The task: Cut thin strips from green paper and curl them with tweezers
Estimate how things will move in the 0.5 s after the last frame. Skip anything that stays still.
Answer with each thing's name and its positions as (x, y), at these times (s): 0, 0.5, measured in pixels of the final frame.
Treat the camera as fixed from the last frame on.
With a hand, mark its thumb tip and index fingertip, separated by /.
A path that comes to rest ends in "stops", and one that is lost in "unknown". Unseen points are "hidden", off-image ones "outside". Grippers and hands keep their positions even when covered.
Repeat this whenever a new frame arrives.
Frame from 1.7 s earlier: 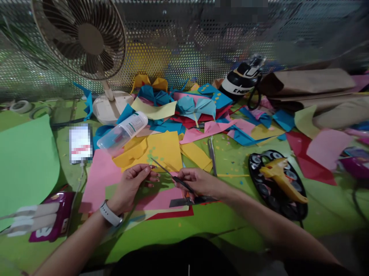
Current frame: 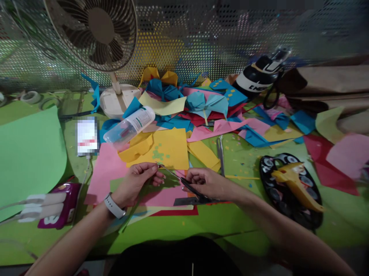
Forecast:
black-handled scissors: (186, 183) (190, 176)
left hand: (160, 168)/(161, 171) (157, 165)/(160, 162)
right hand: (181, 187)/(189, 188) (187, 182)/(191, 182)

